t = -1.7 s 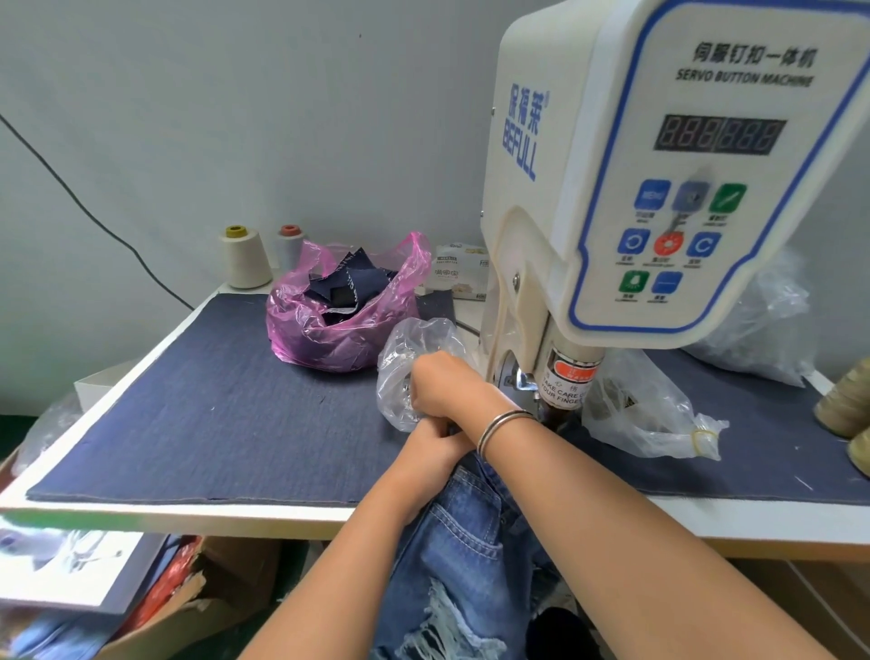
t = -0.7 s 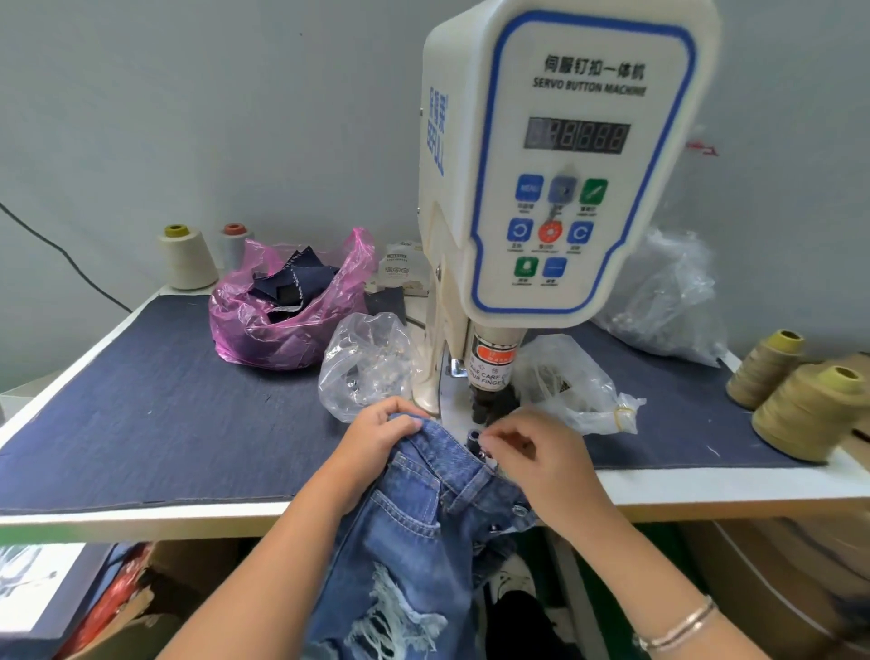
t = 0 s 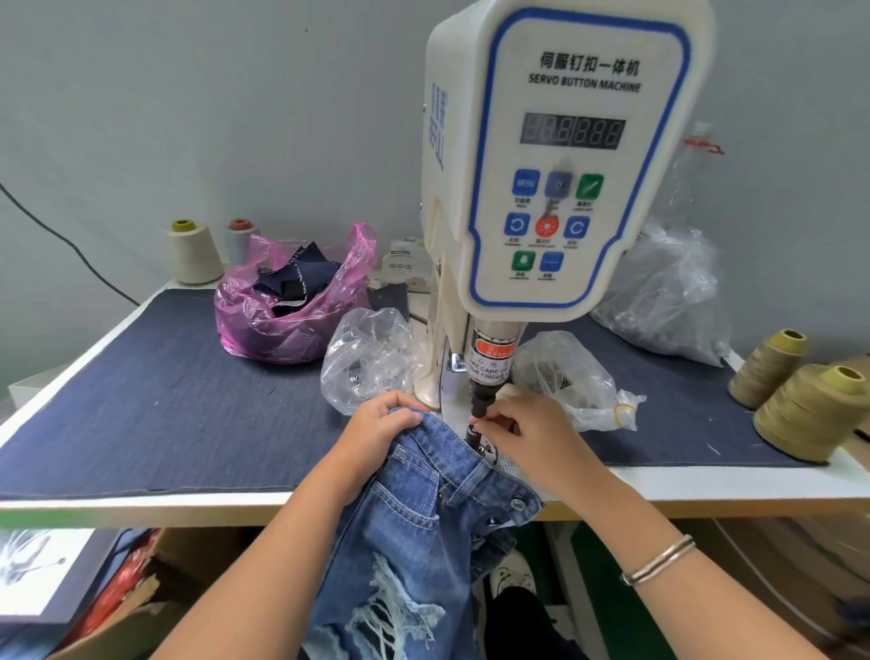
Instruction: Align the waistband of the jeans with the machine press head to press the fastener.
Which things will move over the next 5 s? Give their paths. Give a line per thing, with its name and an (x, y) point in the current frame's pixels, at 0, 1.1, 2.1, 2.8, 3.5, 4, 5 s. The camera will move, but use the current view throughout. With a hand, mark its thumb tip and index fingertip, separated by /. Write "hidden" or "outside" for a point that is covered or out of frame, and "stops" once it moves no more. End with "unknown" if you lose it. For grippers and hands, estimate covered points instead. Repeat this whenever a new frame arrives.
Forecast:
ripped blue denim shorts: (415, 542) (430, 549) (469, 523) (474, 512) stops
left hand: (419, 418)/(428, 418) (481, 429)/(470, 417) (437, 447)/(453, 436) (454, 426)/(450, 381) (457, 427)/(454, 390) stops
right hand: (471, 421)/(474, 419) (460, 512)/(461, 508) (488, 457)/(469, 431) (492, 404)/(492, 371) (496, 410)/(496, 382) stops

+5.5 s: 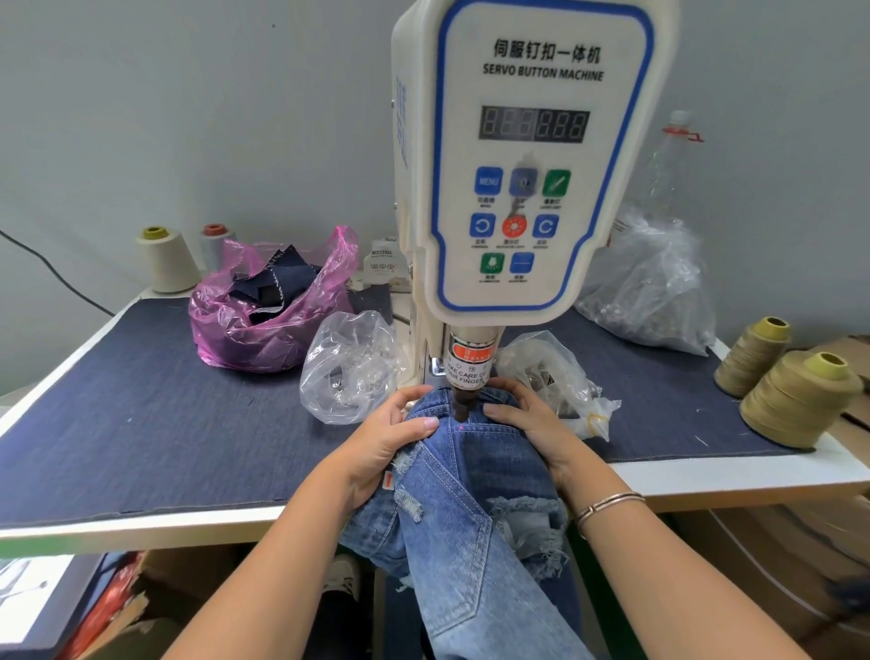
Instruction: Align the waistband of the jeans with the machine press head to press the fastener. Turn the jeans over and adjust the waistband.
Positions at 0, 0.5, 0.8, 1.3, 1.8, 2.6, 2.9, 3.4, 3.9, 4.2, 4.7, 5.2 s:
ripped blue denim shorts: (465, 520) (463, 521) (464, 520) (460, 527) (442, 556) (451, 522) (468, 525) (436, 505) (257, 494) (246, 477) (199, 489) (181, 507)
left hand: (443, 426)/(438, 392) (440, 427)/(437, 393) (441, 425)/(440, 392) (439, 434)/(452, 421) (460, 476)/(471, 441) (398, 417)/(405, 421) (407, 428)/(394, 433) (315, 515)/(335, 514) (123, 231)/(203, 272) (143, 176)/(199, 214) (214, 254)/(256, 195) (271, 381)/(284, 384)
right hand: (479, 410)/(480, 383) (479, 410)/(480, 383) (479, 407)/(478, 385) (484, 424)/(480, 435) (468, 506)/(441, 483) (563, 430)/(548, 416) (591, 453)/(539, 408) (433, 330)/(389, 306) (342, 434)/(343, 410) (220, 454)/(295, 356) (249, 395)/(237, 375) (351, 371)/(344, 377)

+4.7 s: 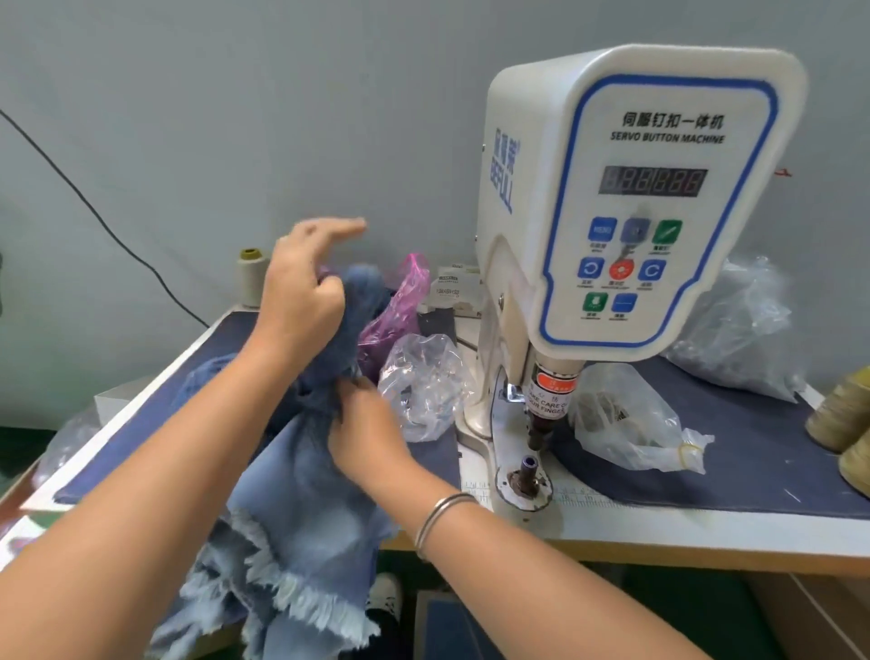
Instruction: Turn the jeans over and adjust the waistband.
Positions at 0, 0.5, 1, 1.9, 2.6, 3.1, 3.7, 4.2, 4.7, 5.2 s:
ripped blue denim shorts: (292, 490) (269, 505) (267, 496) (271, 507) (271, 519) (272, 518) stops
small metal fastener: hidden hidden hidden (479, 483) (530, 455) stops
left hand: (323, 280)/(359, 228) (351, 395)/(361, 399) (366, 417)/(363, 424) stops
right hand: (335, 407)/(325, 387) (422, 391)/(414, 396) (418, 397)/(409, 391) (471, 483)/(471, 489) (530, 456)/(531, 450) (531, 456)/(528, 448) (533, 460)/(523, 448) (625, 389)/(619, 392) (617, 413)/(605, 410) (620, 411)/(610, 409)

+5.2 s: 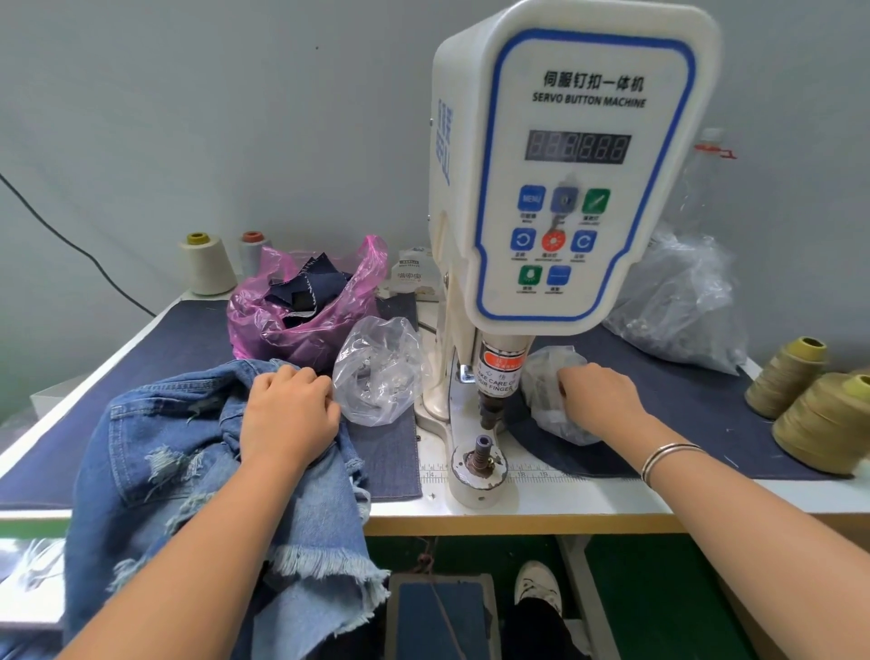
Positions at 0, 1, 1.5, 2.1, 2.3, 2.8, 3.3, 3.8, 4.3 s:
ripped blue denim shorts: (224, 506) (221, 509) (221, 509) (220, 508) (221, 507) (221, 510) (223, 509) (236, 503) (267, 494)
metal rivet cap: hidden hidden hidden (573, 375) (496, 431) (491, 427) (489, 426) hidden hidden
left hand: (324, 400)/(319, 406) (323, 400)/(319, 405) (323, 401)/(319, 407) (324, 399)/(319, 405) (322, 401)/(317, 406) (323, 400)/(316, 406) (322, 403)/(316, 408) (296, 350)/(287, 359) (315, 262)/(315, 262)
right hand: (575, 389)/(566, 387) (568, 397)/(563, 395) (564, 387)/(564, 393) (574, 369)/(573, 378) (490, 436)/(505, 457) (493, 430)/(483, 437) (492, 429)/(481, 434) (463, 470)/(444, 460) (336, 436)/(373, 331)

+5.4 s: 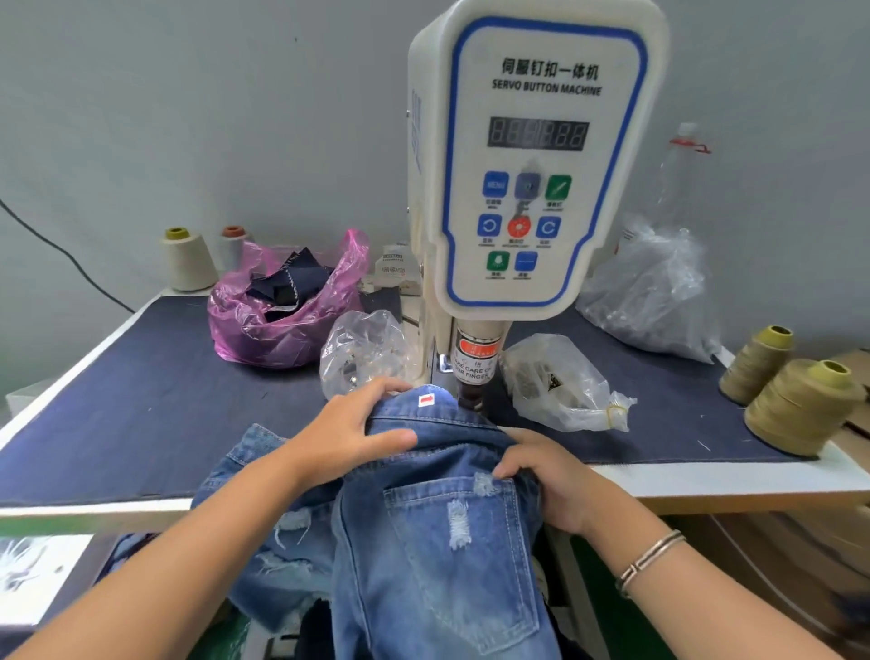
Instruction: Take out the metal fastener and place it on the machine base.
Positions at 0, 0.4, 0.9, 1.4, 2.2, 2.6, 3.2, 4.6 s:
ripped blue denim shorts: (408, 524) (419, 540) (421, 507) (415, 499) (417, 493) (417, 497) stops
left hand: (419, 438)/(421, 394) (414, 472)/(415, 474) (424, 436)/(435, 423) (417, 421)/(437, 400) (426, 420)/(436, 383) (423, 427)/(436, 396) (421, 434)/(438, 395) (418, 426)/(427, 402)
right hand: (492, 482)/(449, 455) (476, 430)/(456, 447) (466, 386)/(457, 384) (493, 407)/(473, 407) (478, 410)/(463, 401) (475, 423)/(459, 401) (474, 423)/(477, 412) (473, 437)/(476, 414)

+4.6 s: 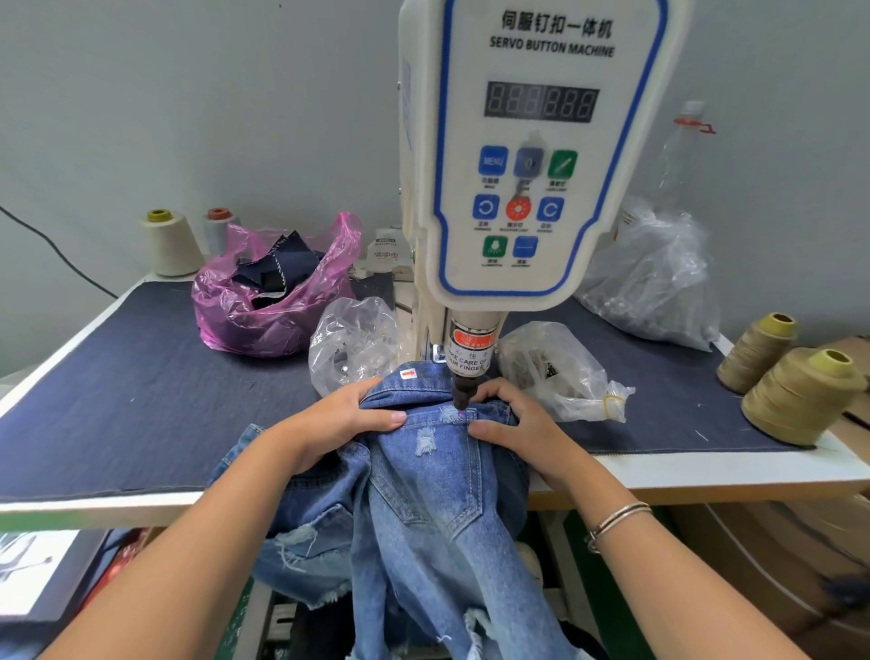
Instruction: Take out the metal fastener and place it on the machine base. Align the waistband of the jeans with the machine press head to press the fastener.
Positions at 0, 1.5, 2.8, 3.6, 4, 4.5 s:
ripped blue denim shorts: (408, 497) (403, 496) (405, 493) (404, 500) (391, 495) (387, 498)
metal rivet cap: hidden hidden (457, 422) (462, 434) (437, 435) (394, 447)
left hand: (410, 418)/(420, 392) (404, 415)/(416, 387) (413, 422)/(422, 391) (416, 383)/(433, 395) (389, 400)/(401, 414) (347, 402)/(376, 410)
right hand: (467, 429)/(471, 405) (469, 430)/(469, 404) (485, 417)/(489, 388) (549, 369)/(539, 364) (542, 363)/(537, 368) (483, 402)/(485, 421)

